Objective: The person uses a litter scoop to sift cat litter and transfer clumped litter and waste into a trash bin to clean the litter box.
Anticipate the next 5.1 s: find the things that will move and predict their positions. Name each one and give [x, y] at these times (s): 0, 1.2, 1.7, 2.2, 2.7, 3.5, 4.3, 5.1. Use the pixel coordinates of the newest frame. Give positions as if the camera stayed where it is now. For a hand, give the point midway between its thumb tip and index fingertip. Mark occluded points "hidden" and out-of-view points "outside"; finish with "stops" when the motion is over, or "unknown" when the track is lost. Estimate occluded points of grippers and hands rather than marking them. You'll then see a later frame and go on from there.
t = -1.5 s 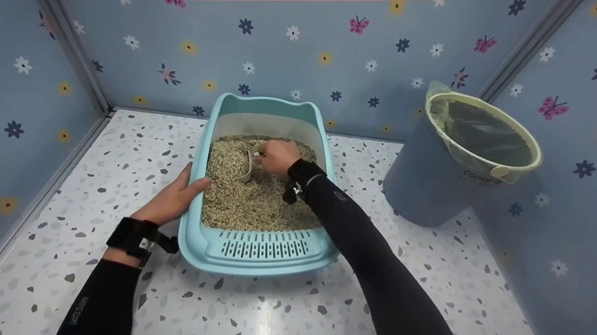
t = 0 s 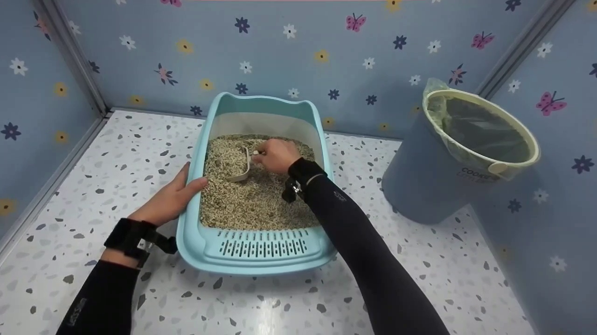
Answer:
beige slotted litter scoop: [243, 163] [239, 159] [238, 159] [238, 159] [237, 159] [237, 168] [243, 156] [260, 147]
right hand: [254, 153] [246, 154] [249, 156] [249, 157] [249, 158] [253, 162] [257, 156] [274, 155]

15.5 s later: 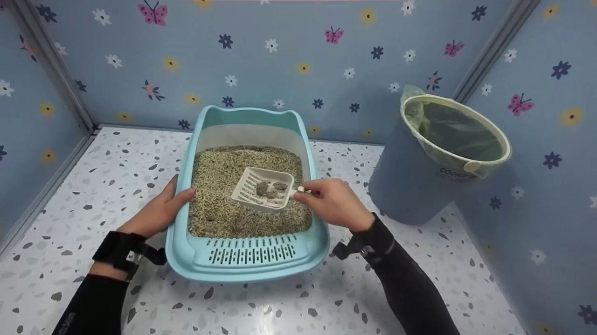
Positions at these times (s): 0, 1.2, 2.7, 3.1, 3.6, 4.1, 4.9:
beige slotted litter scoop: hidden [303, 177] [452, 109] [456, 123] [454, 126] [452, 126] [408, 102]

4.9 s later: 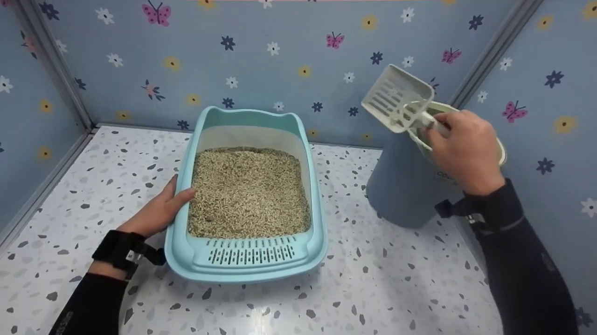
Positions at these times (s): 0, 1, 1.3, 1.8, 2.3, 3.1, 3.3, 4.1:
beige slotted litter scoop: [408, 106] [276, 167] [262, 183] [259, 190] [262, 195] stops
left hand: [182, 172] [183, 172] [182, 172] [182, 172] [182, 172] [181, 177] [183, 191] [176, 188]
right hand: [422, 121] [286, 177] [272, 192] [265, 203] [285, 181] [306, 182] [307, 183] [311, 191]

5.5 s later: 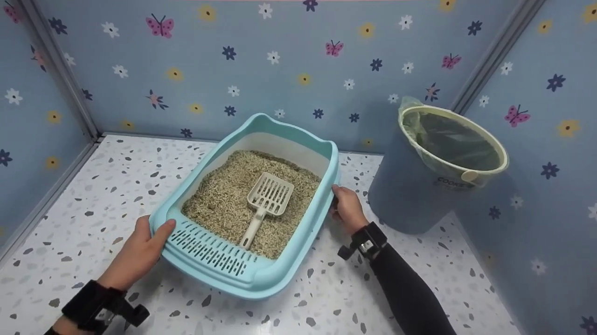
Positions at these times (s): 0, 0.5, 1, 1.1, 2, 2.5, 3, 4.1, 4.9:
turquoise litter box: [250, 206] [250, 202] [250, 202] [250, 202] [255, 198] stops
left hand: [163, 214] [159, 187] [171, 215] [168, 211] [177, 215] [167, 203] [169, 211] [168, 208] [188, 197]
right hand: [325, 187] [329, 205] [343, 186] [343, 190] [344, 190] [346, 206] [344, 192] stops

